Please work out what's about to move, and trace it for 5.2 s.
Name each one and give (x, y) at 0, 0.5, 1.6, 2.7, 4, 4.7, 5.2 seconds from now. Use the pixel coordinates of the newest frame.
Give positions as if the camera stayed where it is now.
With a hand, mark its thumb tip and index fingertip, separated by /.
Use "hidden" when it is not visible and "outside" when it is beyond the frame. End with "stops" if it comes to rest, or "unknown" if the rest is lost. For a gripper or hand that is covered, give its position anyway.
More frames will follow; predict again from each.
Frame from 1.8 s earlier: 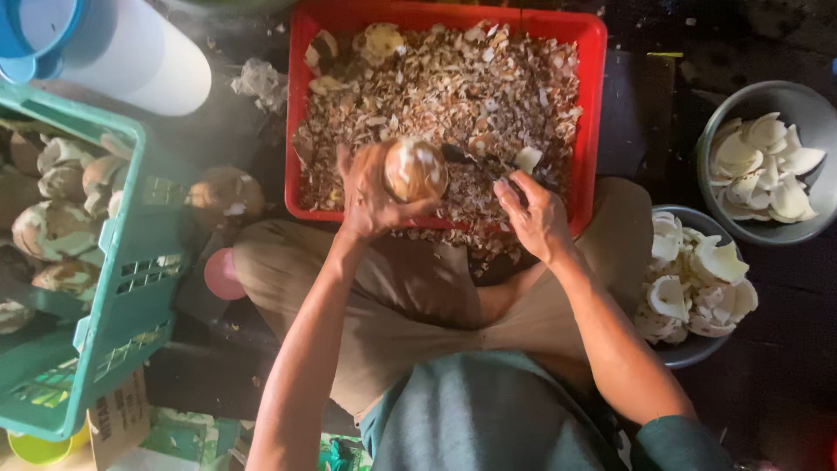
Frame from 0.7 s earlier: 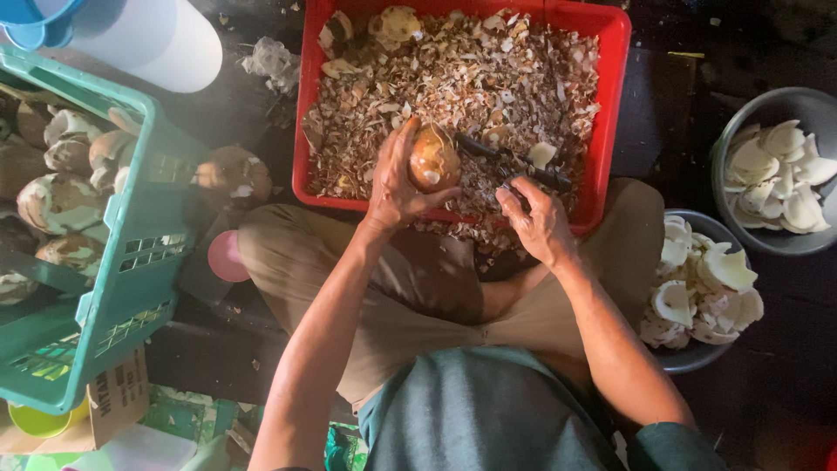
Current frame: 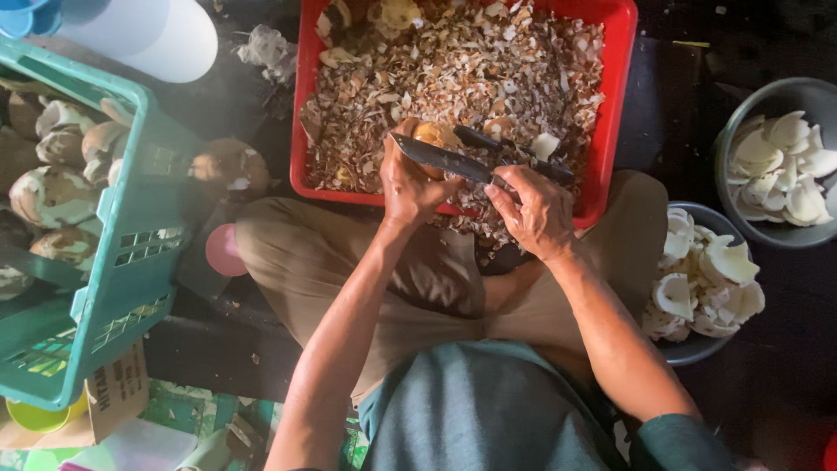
round brown and white coconut: (433, 148) (437, 136) (439, 138) (443, 162) (439, 155) (443, 145) (449, 143)
large knife with wooden handle: (458, 165) (448, 140) (451, 141) (525, 114) (504, 138) (456, 166) (466, 163)
left hand: (462, 174)/(418, 118) (470, 154)/(433, 121) (465, 159)/(441, 124) (468, 184)/(436, 119) (455, 193)/(396, 114) (463, 174)/(420, 118) (469, 176)/(429, 118)
right hand: (489, 184)/(498, 174) (481, 172)/(493, 172) (485, 172)/(496, 164) (548, 136)/(559, 137) (529, 171)/(536, 179) (488, 182)/(501, 171) (499, 174)/(514, 160)

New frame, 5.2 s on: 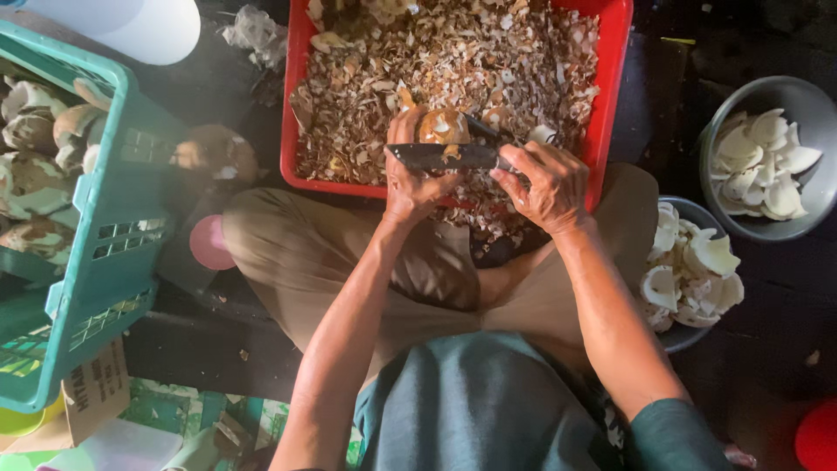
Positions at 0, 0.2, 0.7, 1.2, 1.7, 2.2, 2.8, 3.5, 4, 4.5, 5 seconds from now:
large knife with wooden handle: (458, 157) (525, 115) (445, 162) (449, 155) (453, 152) (548, 98) (474, 139) (463, 153) (502, 145) (486, 121) (468, 95)
left hand: (459, 170)/(420, 109) (465, 165)/(418, 108) (456, 158)/(409, 104) (462, 161)/(415, 107) (456, 159)/(416, 107) (461, 164)/(418, 113) (462, 162)/(422, 111) (467, 169)/(423, 113) (465, 163)/(421, 111) (456, 176)/(422, 112) (442, 187)/(418, 106)
right hand: (491, 170)/(506, 156) (557, 132)/(556, 138) (482, 181)/(493, 169) (495, 172)/(504, 161) (491, 171)/(503, 160) (563, 114)/(570, 107) (517, 137)/(520, 131) (497, 167)/(511, 156) (531, 160)/(544, 150) (587, 132)/(583, 146) (483, 155)/(492, 154)

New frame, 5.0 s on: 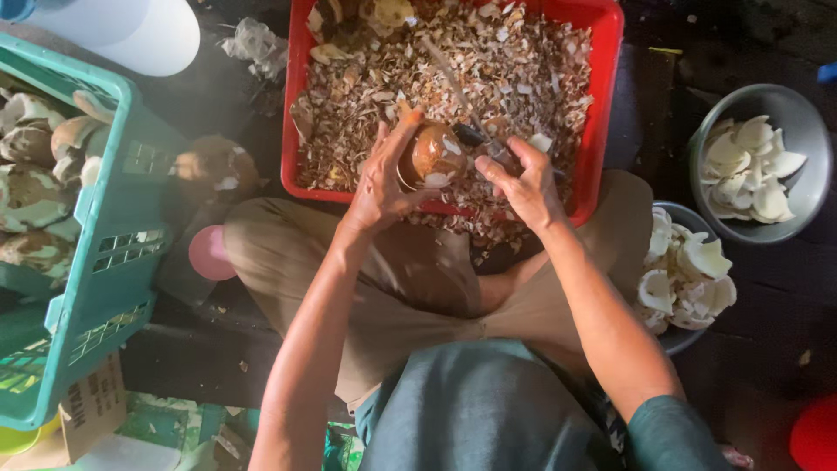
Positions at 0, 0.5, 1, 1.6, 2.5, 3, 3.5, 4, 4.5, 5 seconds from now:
large knife with wooden handle: (464, 105) (476, 98) (466, 93) (443, 153) (470, 130) (475, 132) (452, 148) (480, 133) (451, 163) (501, 125)
left hand: (439, 194)/(415, 115) (440, 174)/(411, 123) (455, 187)/(408, 113) (460, 184)/(429, 130) (459, 166)/(413, 117) (462, 169)/(412, 120) (459, 177)/(411, 124) (457, 169)/(410, 118) (464, 183)/(401, 109) (458, 177)/(407, 117)
right hand: (479, 162)/(488, 162) (472, 168)/(478, 153) (468, 166)/(477, 146) (485, 184)/(490, 174) (497, 157)/(505, 151) (498, 170)/(503, 172) (491, 175)/(499, 170) (501, 174)/(507, 175) (484, 190)/(493, 181) (522, 150)/(530, 143)

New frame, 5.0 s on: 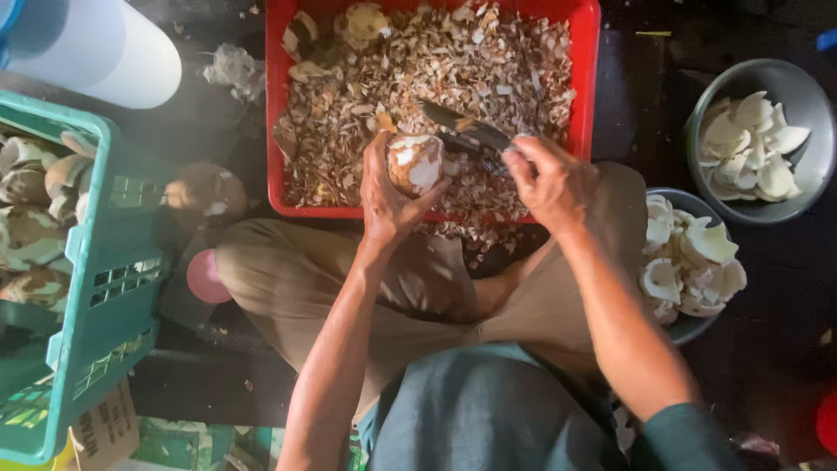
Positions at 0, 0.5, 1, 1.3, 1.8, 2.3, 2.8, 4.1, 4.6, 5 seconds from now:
round brown and white coconut: (415, 165) (417, 161) (417, 167) (415, 163) (411, 159) (410, 159) (407, 165) (399, 149) (402, 163) (407, 159)
large knife with wooden handle: (475, 128) (490, 129) (495, 62) (498, 58) (515, 63) stops
small black peeling knife: (484, 156) (484, 156) (484, 156) (484, 156) (491, 151) (487, 149) (448, 117) (404, 143) (421, 133) (434, 127)
left hand: (443, 181)/(385, 127) (443, 177)/(386, 132) (440, 198)/(393, 124) (445, 183)/(396, 119) (441, 181)/(382, 124) (444, 180)/(382, 119) (437, 188)/(397, 130) (431, 170)/(396, 141) (441, 185)/(407, 125) (442, 176)/(406, 132)
right hand: (503, 149)/(511, 141) (511, 155)/(517, 152) (528, 109)/(534, 109) (517, 94)/(528, 76) (500, 175)/(499, 145) (502, 175)/(493, 150) (457, 147)/(445, 139) (424, 153)/(417, 149) (415, 149)/(414, 152) (417, 147)/(414, 145)

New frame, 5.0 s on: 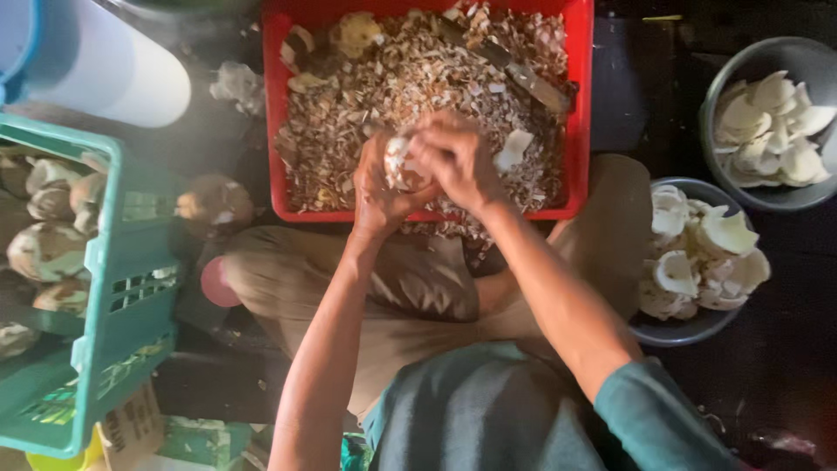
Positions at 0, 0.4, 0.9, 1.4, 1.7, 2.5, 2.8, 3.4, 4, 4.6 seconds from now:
round brown and white coconut: (405, 162) (411, 157) (397, 156) (411, 160) (408, 158) (413, 158) (403, 155) (407, 155) (399, 142) (407, 160)
small black peeling knife: (419, 128) (428, 122) (367, 128) (443, 112) (446, 122) (433, 126) (425, 121) (411, 110) (372, 156) (418, 119)
left hand: (441, 177)/(403, 136) (442, 178)/(396, 128) (428, 166)/(395, 132) (411, 200)/(408, 104) (435, 173)/(379, 128) (433, 174)/(375, 124) (427, 183)/(374, 126) (435, 182)/(380, 122) (421, 166)/(392, 136) (442, 183)/(373, 129)
right hand: (414, 150)/(412, 148) (434, 139)/(426, 129) (392, 145)/(398, 142) (456, 129)/(448, 140) (451, 132)/(442, 138) (429, 138)/(425, 133) (442, 142)/(435, 128) (413, 135)/(411, 140) (407, 165)/(400, 152) (427, 133)/(423, 129)

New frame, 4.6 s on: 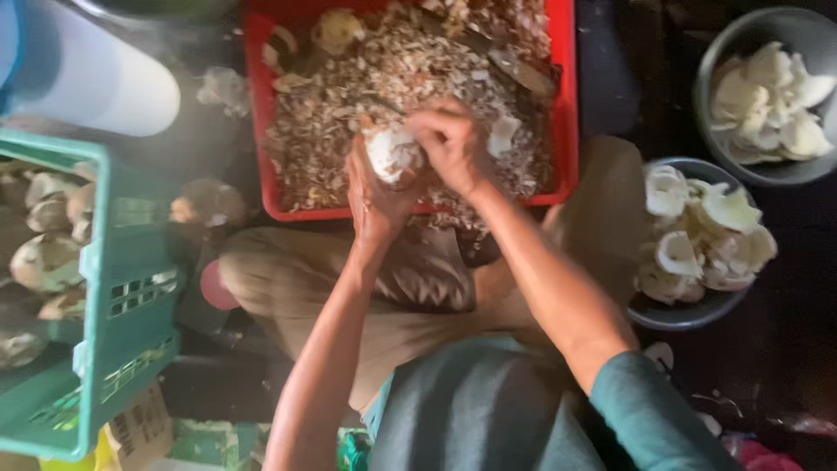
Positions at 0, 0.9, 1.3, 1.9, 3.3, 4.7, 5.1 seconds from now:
small black peeling knife: (399, 113) (395, 121) (366, 129) (397, 118) (384, 117) (358, 139) (379, 108)
left hand: (430, 174)/(357, 126) (417, 178)/(363, 117) (416, 160)/(356, 124) (421, 163)/(353, 123) (418, 178)/(378, 123) (418, 158)/(397, 127) (421, 165)/(378, 123)
right hand: (409, 125)/(406, 122) (400, 128)/(398, 133) (395, 136)/(397, 137) (399, 130)/(403, 132) (398, 124)/(395, 119) (388, 131)/(386, 124) (386, 126)/(384, 120)

